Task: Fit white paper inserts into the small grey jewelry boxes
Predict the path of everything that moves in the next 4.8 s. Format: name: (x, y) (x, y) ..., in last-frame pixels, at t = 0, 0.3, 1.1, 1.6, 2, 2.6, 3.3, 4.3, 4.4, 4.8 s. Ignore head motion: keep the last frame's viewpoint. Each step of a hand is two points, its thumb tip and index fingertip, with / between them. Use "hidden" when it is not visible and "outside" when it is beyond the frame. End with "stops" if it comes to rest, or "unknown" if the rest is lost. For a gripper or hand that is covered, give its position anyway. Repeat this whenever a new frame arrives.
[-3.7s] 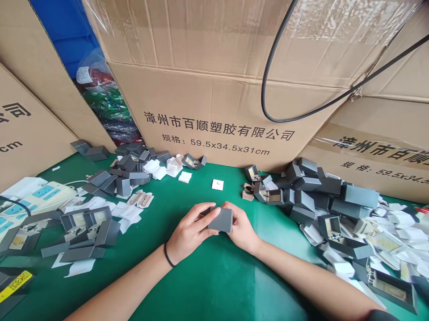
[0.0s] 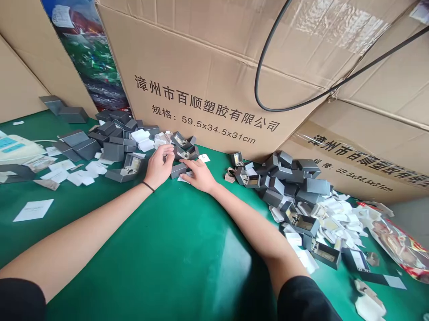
small grey jewelry box: (178, 169) (182, 169) (173, 168) (174, 176) (176, 175) (181, 178) (187, 183) stops
white paper strip insert: (184, 177) (186, 177) (191, 176) (191, 176) (193, 175) (197, 171) (188, 180) stops
left hand: (171, 152)/(172, 146) (176, 154)/(173, 142) (172, 164)/(181, 162) (179, 168)/(186, 164) (180, 168)/(188, 166) (179, 166)/(189, 165) (186, 171)/(192, 171) (186, 168)/(196, 169) stops
right hand: (181, 174)/(179, 161) (186, 169)/(183, 164) (193, 169)/(190, 161) (212, 163)/(205, 163) (199, 172)/(203, 175) (202, 173)/(200, 174) (192, 181)/(190, 184) (188, 186)/(187, 191) (185, 189)/(186, 193) (188, 187)/(184, 186)

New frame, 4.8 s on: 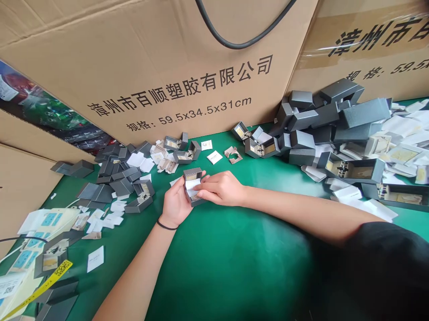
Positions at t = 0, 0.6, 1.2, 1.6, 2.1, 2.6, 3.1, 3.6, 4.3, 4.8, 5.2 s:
white square card insert: (214, 157) (214, 157) (214, 157) (214, 157) (214, 157) (214, 157) (210, 161) (211, 161) (204, 166) (197, 180) (198, 179)
left hand: (186, 175)/(200, 169) (186, 175)/(200, 169) (198, 183)/(197, 170) (197, 184)/(196, 171) (197, 185)/(197, 170) (194, 183)/(195, 168) (190, 182)/(194, 171) (190, 181)/(194, 171) (181, 176)/(194, 169) (189, 178)/(195, 172) (191, 180)/(195, 171)
right hand: (197, 193)/(196, 191) (198, 189)/(194, 181) (198, 192)/(195, 186) (198, 190)/(195, 181) (199, 190)/(193, 180) (204, 174)/(202, 173) (212, 168)/(209, 164) (212, 168)/(208, 162) (209, 168)/(199, 164) (203, 178)/(196, 178) (204, 178)/(196, 177)

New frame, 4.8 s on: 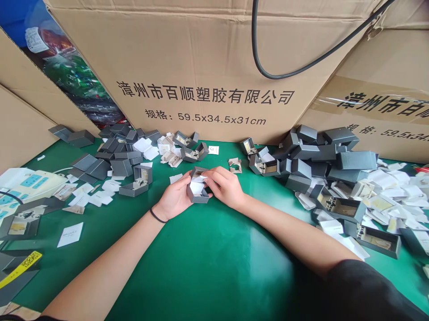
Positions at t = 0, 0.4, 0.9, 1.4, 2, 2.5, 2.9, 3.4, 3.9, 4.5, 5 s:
small grey jewelry box: (199, 186) (201, 186) (201, 186) (195, 183) (178, 186) (149, 174) (150, 172) (151, 174) (180, 187) (179, 188) (177, 186)
white paper strip insert: (197, 189) (199, 189) (199, 187) (193, 185) (178, 188) (150, 174) (151, 173) (152, 176) (181, 190) stops
white square card insert: (199, 179) (200, 179) (199, 178) (194, 174) (176, 178) (142, 167) (143, 166) (144, 168) (182, 178) stops
white folded liner insert: (172, 157) (172, 157) (172, 157) (172, 157) (172, 157) (172, 157) (175, 156) (178, 156) (203, 169) (200, 172) (197, 171)
left hand: (193, 176)/(201, 171) (195, 177)/(201, 170) (196, 177)/(203, 171) (188, 172)/(199, 167) (177, 171)/(185, 165) (144, 166)/(153, 157) (143, 164)/(150, 156) (145, 165)/(153, 158) (183, 174)/(191, 169) (181, 174)/(187, 165) (179, 173)/(184, 164)
right hand: (208, 179)/(201, 177) (209, 179)/(200, 176) (207, 179)/(201, 176) (205, 185)/(193, 178) (214, 172)/(202, 168) (178, 160)/(176, 158) (167, 159)/(173, 162) (182, 153)/(178, 153) (204, 173)/(203, 167) (204, 179)/(201, 162) (205, 179)/(199, 160)

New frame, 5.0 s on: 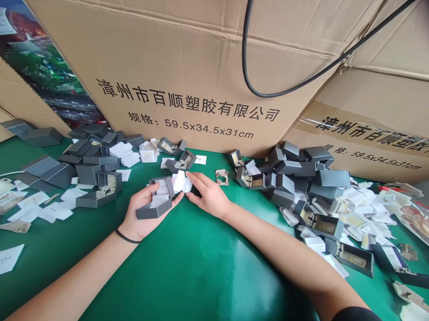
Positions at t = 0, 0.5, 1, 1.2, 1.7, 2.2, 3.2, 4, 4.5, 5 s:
white folded liner insert: (182, 182) (184, 183) (184, 185) (184, 184) (184, 182) (184, 180) (185, 183) (187, 180) (187, 179) (190, 178)
left hand: (161, 183)/(167, 173) (167, 185)/(174, 178) (167, 186)/(174, 180) (166, 186)/(172, 179) (165, 184)/(174, 178) (166, 184)/(177, 179) (166, 185)/(176, 180) (157, 180)/(171, 171) (166, 187)/(178, 178) (166, 186)/(176, 177)
right hand: (190, 192)/(185, 170) (191, 193)/(184, 172) (190, 193)/(181, 174) (190, 193)/(181, 173) (190, 191)/(183, 172) (188, 188)/(184, 172) (188, 191)/(187, 180) (190, 187)/(183, 175) (189, 189)/(187, 169) (187, 188)/(186, 171)

